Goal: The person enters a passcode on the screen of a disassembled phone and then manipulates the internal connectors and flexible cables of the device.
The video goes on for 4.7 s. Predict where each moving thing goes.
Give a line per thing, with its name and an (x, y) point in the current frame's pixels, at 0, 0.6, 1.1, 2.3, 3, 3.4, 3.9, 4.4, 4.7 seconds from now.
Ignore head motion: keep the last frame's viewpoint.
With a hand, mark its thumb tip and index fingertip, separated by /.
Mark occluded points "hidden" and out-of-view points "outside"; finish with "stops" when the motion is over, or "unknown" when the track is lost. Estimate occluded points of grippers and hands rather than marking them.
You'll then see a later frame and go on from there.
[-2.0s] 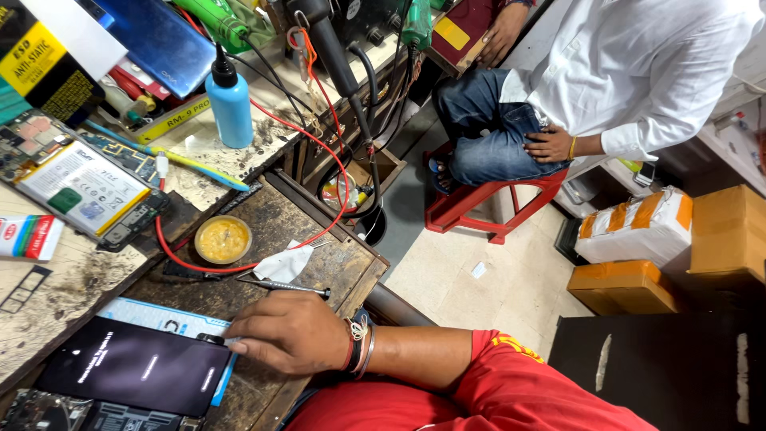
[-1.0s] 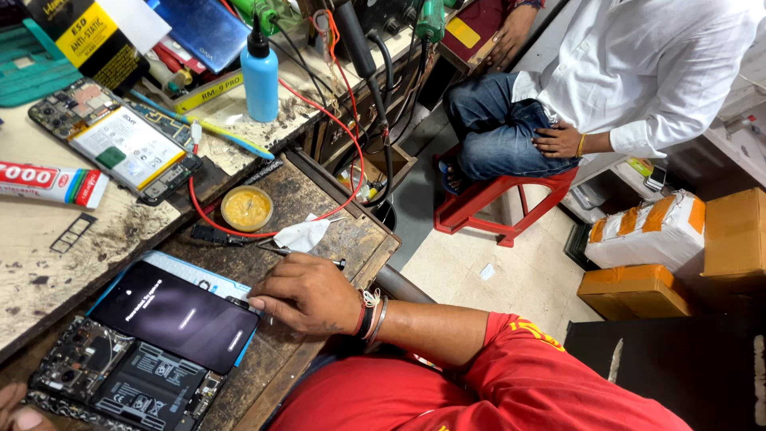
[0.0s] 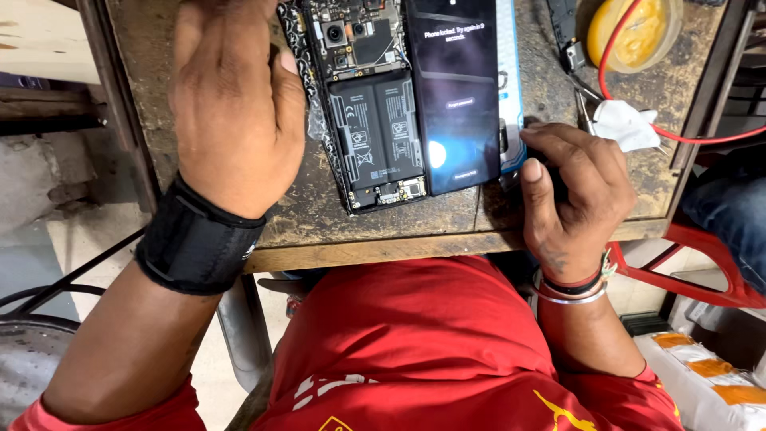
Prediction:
left hand: (268, 62)/(272, 6) (275, 76)/(283, 12) (277, 83)/(274, 13) (363, 143)/(378, 93) (317, 113)/(336, 80) (328, 129)/(338, 82) (336, 134)/(304, 37) (327, 153)/(285, 24) (322, 135)/(289, 28)
right hand: (523, 154)/(532, 141) (510, 183)/(518, 150) (488, 203)/(488, 172) (488, 207)/(495, 165) (493, 203)/(500, 161) (495, 199)/(503, 158) (482, 215)/(481, 150) (487, 203)/(498, 126) (456, 222)/(475, 148)

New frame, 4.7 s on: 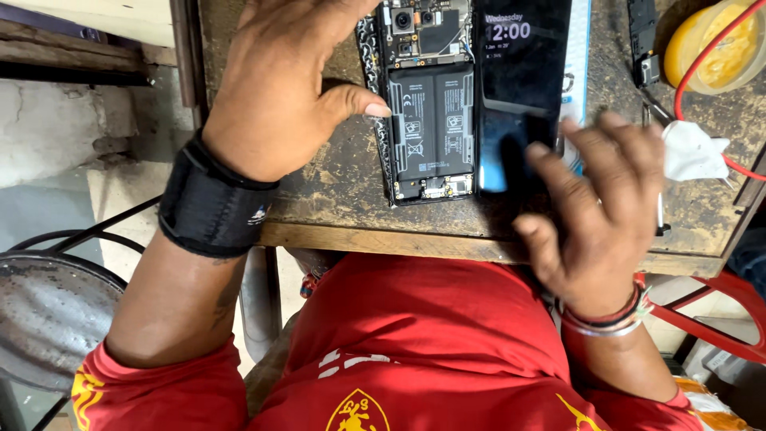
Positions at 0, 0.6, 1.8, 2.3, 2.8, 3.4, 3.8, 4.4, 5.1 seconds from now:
left hand: (379, 111)/outside (378, 93)/(364, 3) (375, 93)/(358, 13) (376, 92)/(360, 13) (376, 95)/(369, 3) (392, 103)/outside (376, 100)/outside (378, 99)/(381, 3) (377, 96)/(379, 2)
right hand: (506, 217)/(532, 148) (413, 222)/(417, 166) (411, 220)/(416, 168) (411, 218)/(417, 168) (415, 220)/(418, 168) (507, 216)/(528, 173) (541, 207)/(545, 176) (531, 204)/(535, 175) (517, 203)/(534, 150)

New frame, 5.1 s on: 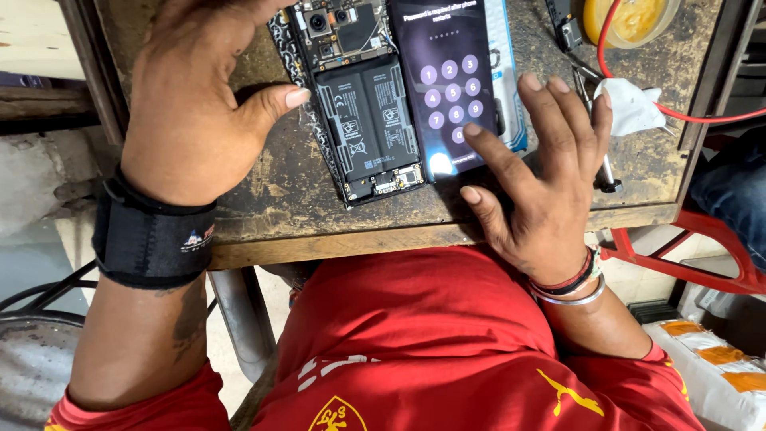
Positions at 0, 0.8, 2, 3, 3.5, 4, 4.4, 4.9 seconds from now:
left hand: (299, 103)/(274, 12) (297, 103)/(272, 10) (291, 107)/(256, 38) (281, 108)/(243, 51) unknown
right hand: (455, 185)/(464, 130) (432, 159)/(459, 74) (440, 196)/(459, 133) (433, 196)/(458, 118) (425, 178)/(455, 92) (434, 179)/(458, 89) (447, 171)/(473, 94) (432, 166)/(454, 95)

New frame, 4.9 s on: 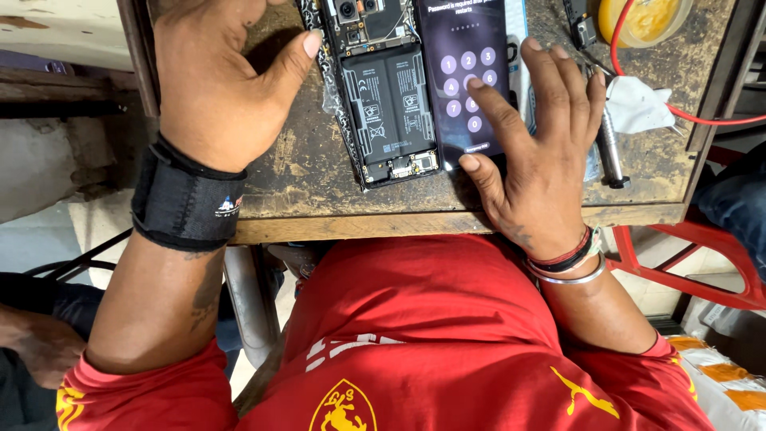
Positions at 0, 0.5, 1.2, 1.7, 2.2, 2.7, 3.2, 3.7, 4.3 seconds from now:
left hand: (313, 41)/(280, 31) (309, 43)/(295, 7) (303, 38)/(291, 1) (284, 22)/outside (311, 36)/(309, 6) (364, 155)/(368, 133) (355, 37)/(358, 7) outside outside
right hand: (457, 153)/(481, 86) (459, 153)/(483, 79) (482, 159)/(510, 100) (509, 150)/(516, 124) (533, 167)/(543, 147) (520, 253)/(524, 238) (589, 185)/(649, 139) outside (611, 79)/(639, 30)

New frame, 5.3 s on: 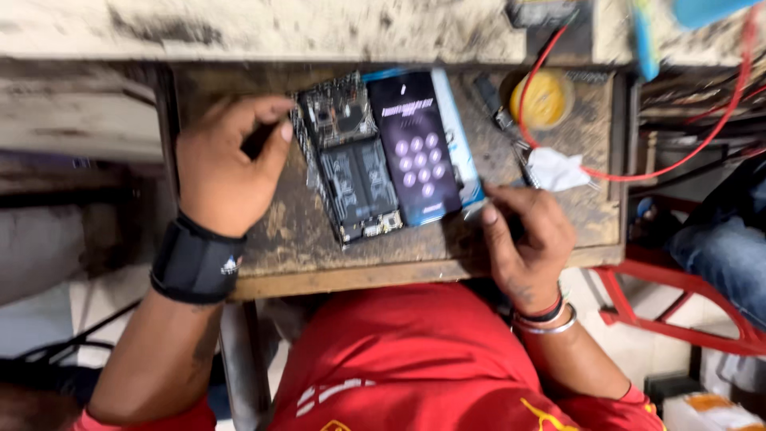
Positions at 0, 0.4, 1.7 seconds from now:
left hand: (285, 126)/(284, 104) (264, 146)/(262, 133) (323, 201)/(310, 151)
right hand: (489, 205)/(494, 188) (430, 230)/(440, 197) (363, 175)/(355, 164)

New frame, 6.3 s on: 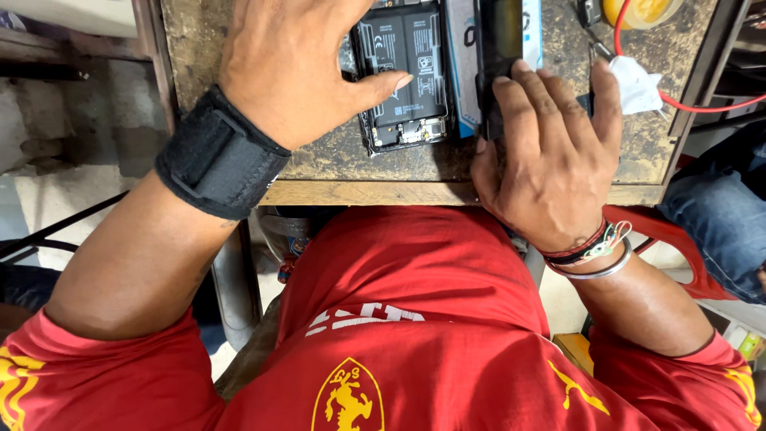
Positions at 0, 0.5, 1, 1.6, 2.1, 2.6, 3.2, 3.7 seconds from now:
phone display panel with copper-colored back: (502, 42) (541, 40) hidden hidden hidden hidden hidden hidden
left hand: (392, 79)/outside (381, 85)/(385, 7) unknown
right hand: (492, 134)/(510, 82) (590, 118)/(609, 99) outside unknown

